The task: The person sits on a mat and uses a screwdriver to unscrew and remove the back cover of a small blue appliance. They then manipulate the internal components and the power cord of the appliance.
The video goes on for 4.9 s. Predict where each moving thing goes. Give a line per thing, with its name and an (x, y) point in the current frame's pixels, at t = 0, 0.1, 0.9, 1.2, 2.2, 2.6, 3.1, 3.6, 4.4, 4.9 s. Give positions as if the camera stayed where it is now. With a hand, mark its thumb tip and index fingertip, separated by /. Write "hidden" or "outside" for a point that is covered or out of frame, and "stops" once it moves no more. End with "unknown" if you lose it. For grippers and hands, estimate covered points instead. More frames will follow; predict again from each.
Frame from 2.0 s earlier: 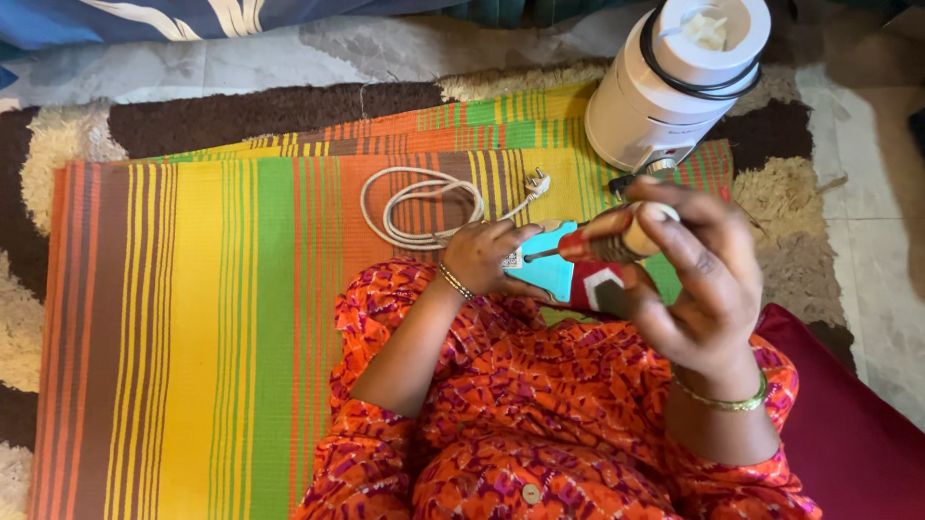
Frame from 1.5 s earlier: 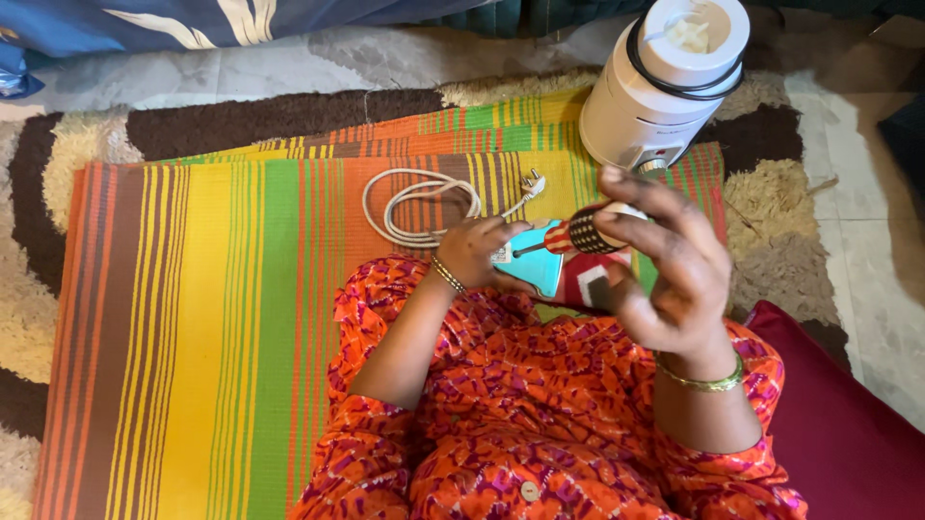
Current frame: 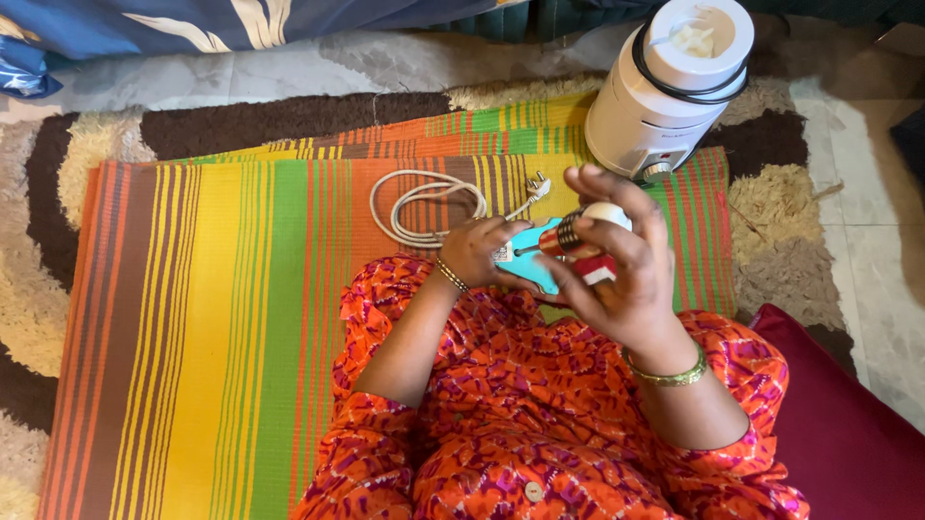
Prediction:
stars-and-stripes screwdriver: (569, 235) (569, 240) (556, 251) (578, 247) (585, 241) (583, 250) (561, 243) (571, 238) (575, 231) (592, 217)
right hand: (545, 263)/(585, 223) (551, 262)/(594, 228) (572, 268)/(593, 202) (537, 260)/(625, 190) (578, 260)/(626, 235) (577, 273)/(625, 234) (571, 273)/(586, 216) (541, 264)/(604, 200) (547, 255)/(622, 193) (558, 237)/(654, 172)

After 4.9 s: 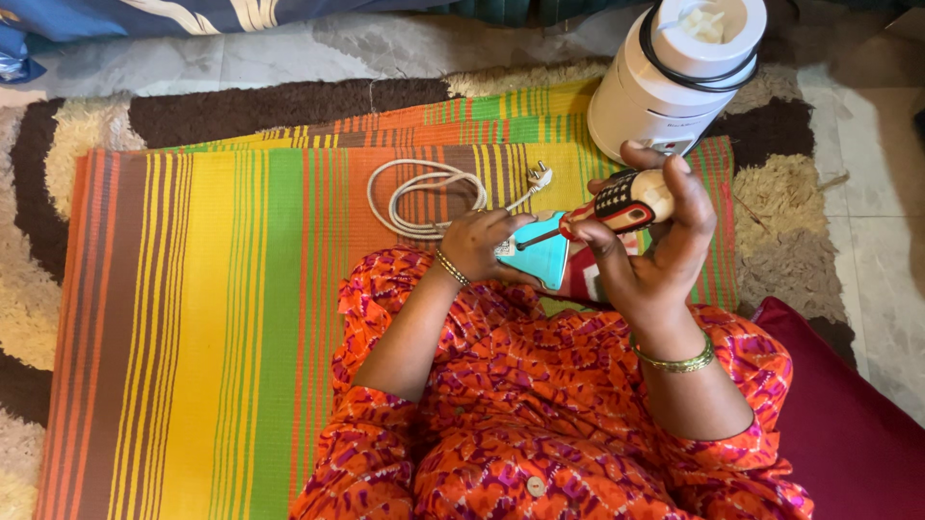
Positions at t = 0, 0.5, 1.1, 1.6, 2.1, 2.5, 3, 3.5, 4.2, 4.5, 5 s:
stars-and-stripes screwdriver: (604, 211) (553, 268) (576, 242) (574, 239) (576, 231) (578, 252) (587, 235) (585, 235) (603, 230) (593, 227) (607, 260)
right hand: (567, 231)/(673, 165) (530, 318)/(584, 272) (554, 288)/(628, 220) (574, 269)/(619, 224) (588, 261)/(622, 220) (587, 284)/(630, 255) (577, 285)/(623, 221) (596, 267)/(627, 211) (594, 251)/(658, 204) (618, 267)/(647, 213) (642, 279)/(685, 252)

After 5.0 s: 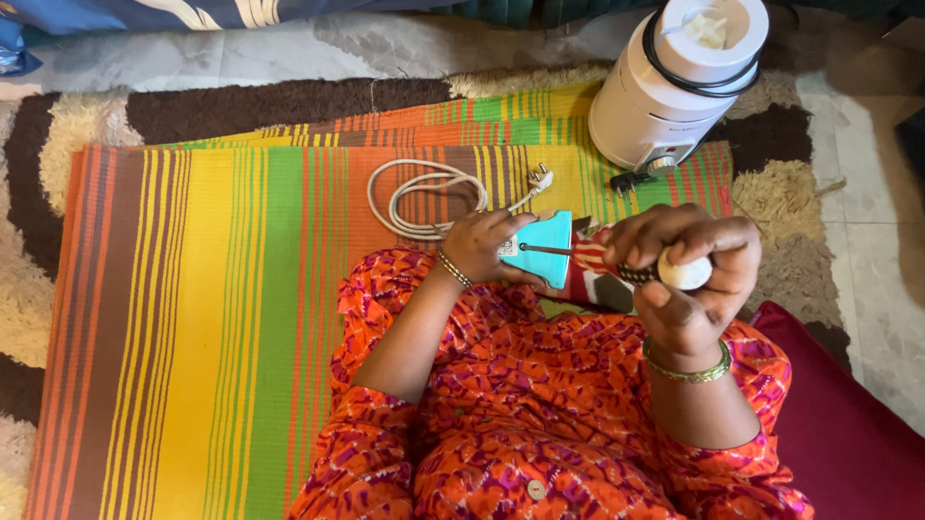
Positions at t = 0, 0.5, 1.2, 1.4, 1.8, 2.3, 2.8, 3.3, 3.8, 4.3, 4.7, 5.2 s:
turquoise and white electric iron: (528, 250) (530, 249) (528, 247) (527, 246) (529, 245) (527, 248) (527, 241) (532, 228) (565, 227) (535, 188) (578, 218) (587, 166)
stars-and-stripes screwdriver: (613, 259) (619, 249) (605, 217) (612, 225) (612, 226) (603, 218) (739, 171) (820, 266) outside stops
turquoise iron back cover: (541, 248) (543, 249) (539, 247) (538, 246) (540, 246) (540, 248) (539, 241) (543, 229) (579, 225) hidden hidden hidden
left hand: (537, 291)/(537, 218) (537, 291)/(537, 218) (537, 291)/(538, 219) (536, 290)/(536, 218) (536, 290)/(537, 217) (537, 290)/(539, 218) (541, 283)/(538, 212) (541, 270)/(535, 199) (561, 256)/(570, 192) (634, 302)/(654, 258) (647, 306)/(668, 267) (657, 295)/(678, 260)
right hand: (647, 278)/(689, 251) (661, 268)/(686, 236) (581, 250)/(647, 194) (631, 245)/(656, 221) (596, 241)/(659, 222) (608, 244)/(675, 229) (737, 167)/(766, 141) (637, 180)/(640, 179) (625, 179)/(586, 181) (637, 205)/(593, 198) (644, 212)/(599, 201) (642, 218)/(595, 206)

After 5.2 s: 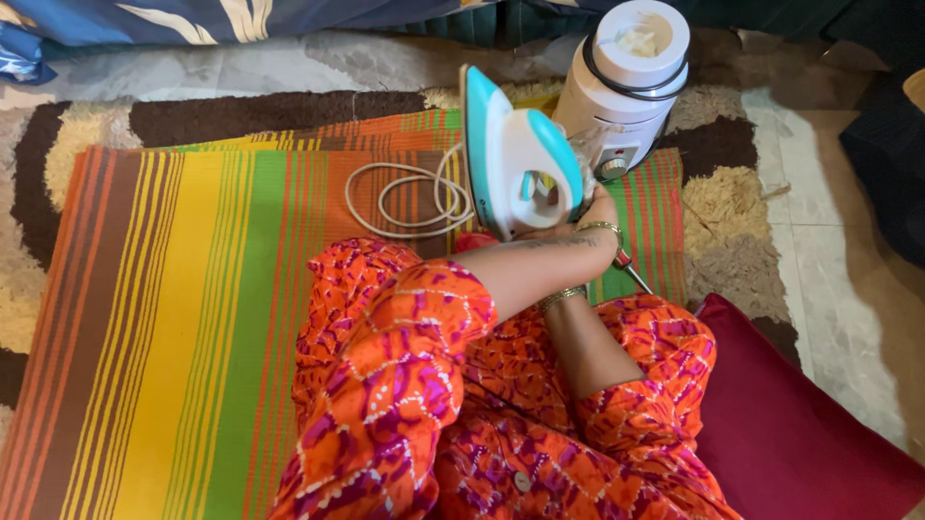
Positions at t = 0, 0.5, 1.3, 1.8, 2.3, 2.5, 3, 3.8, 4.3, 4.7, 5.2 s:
turquoise and white electric iron: (520, 162) (505, 167) (447, 170) (454, 200) (488, 211) (477, 204) (467, 203) stops
stars-and-stripes screwdriver: (624, 263) (624, 263) (624, 263) (624, 263) (545, 208) (540, 191) (522, 121) (505, 148) (503, 148) (501, 148) (496, 144)
turquoise iron back cover: hidden hidden hidden (473, 203) (505, 223) (487, 210) (479, 208) stops
left hand: (578, 274)/(597, 244) (581, 262)/(598, 233) (512, 233)/(494, 187) (419, 203)/(425, 187) (429, 207)/(446, 204) (416, 205)/(432, 196) (408, 205)/(431, 191) stops
right hand: (573, 210)/(534, 201) (588, 207)/(544, 195) (550, 178)/(508, 167) (516, 173)/(506, 171) (574, 225)/(589, 219) (580, 222)/(588, 218) (580, 145)/(623, 114) (555, 177)/(600, 139) (554, 177)/(598, 144) (552, 177)/(597, 141) (543, 176)/(587, 141)

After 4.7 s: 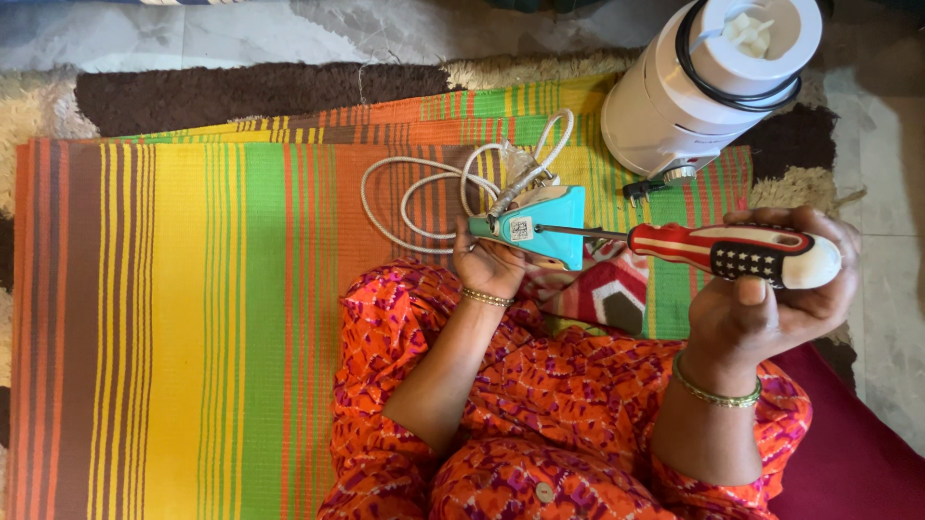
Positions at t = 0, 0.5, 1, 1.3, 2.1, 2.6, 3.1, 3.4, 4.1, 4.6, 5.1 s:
turquoise and white electric iron: (530, 225) (530, 224) (523, 224) (523, 223) (525, 225) (526, 226) (530, 227) (530, 225) (538, 231) (522, 208) (504, 208)
stars-and-stripes screwdriver: (698, 248) (692, 245) (680, 233) (679, 235) (679, 205) (683, 213) (732, 215) (701, 199) (639, 233) stops
turquoise iron back cover: (545, 227) (546, 227) (537, 227) (536, 226) (539, 228) (539, 229) (545, 230) (546, 229) (566, 246) (548, 233) (531, 221)
left hand: (458, 218)/(486, 214) (457, 218)/(487, 211) (451, 217)/(484, 209) (451, 216)/(483, 206) (454, 214)/(491, 207) (453, 214)/(488, 207) (458, 213)/(493, 207) (459, 212)/(486, 211) (470, 214)/(501, 208) (582, 271)/(577, 257) (444, 208)/(466, 196)
right hand: (755, 281)/(803, 219) (744, 281)/(788, 216) (715, 271)/(811, 197) (683, 261)/(799, 209) (631, 223)/(679, 173) (621, 223)/(659, 186) (663, 217)/(709, 184) (687, 228)/(714, 220) (621, 194)/(587, 196) (577, 229)/(547, 225) (577, 215)/(568, 219)

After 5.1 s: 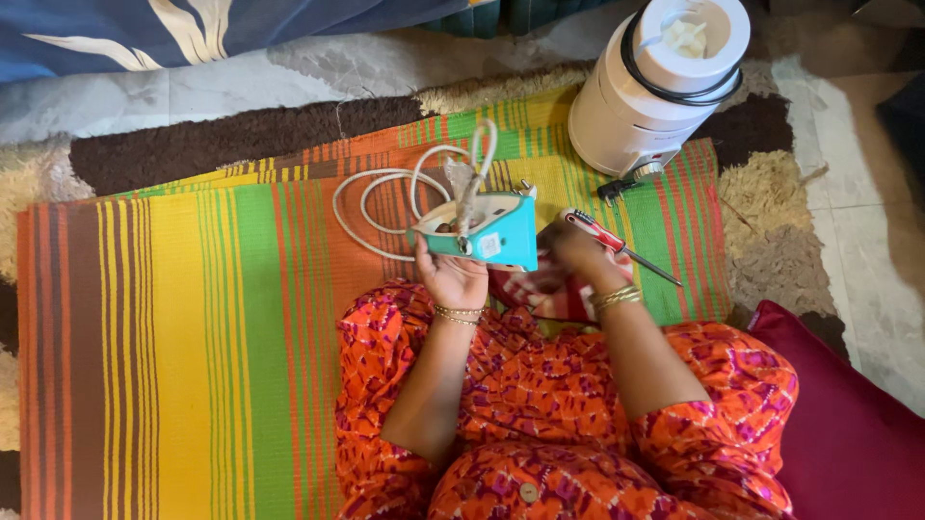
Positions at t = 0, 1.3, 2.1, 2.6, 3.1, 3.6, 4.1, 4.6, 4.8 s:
turquoise and white electric iron: (477, 231) (479, 254) (482, 252) (483, 249) (493, 256) (487, 251) (479, 248) (481, 252) (450, 228)
turquoise iron back cover: (504, 240) (531, 276) (535, 271) (536, 266) (547, 273) (542, 271) (540, 265) (541, 274) (555, 285)
left hand: (419, 237)/(439, 223) (491, 234)/(499, 233) (495, 230)/(490, 230) (499, 234)/(493, 230) (500, 242)/(476, 219) (510, 244)/(511, 248) (531, 241)/(525, 248) (526, 239)/(520, 246) (487, 214)/(488, 225)
right hand: (553, 227)/(546, 233) (622, 204)/(619, 198) (627, 198)/(626, 190) (581, 228)/(576, 221) (581, 264)/(580, 251) (538, 292)/(560, 240) (539, 283)/(548, 255) (534, 291)/(548, 262) (555, 283)/(567, 263)

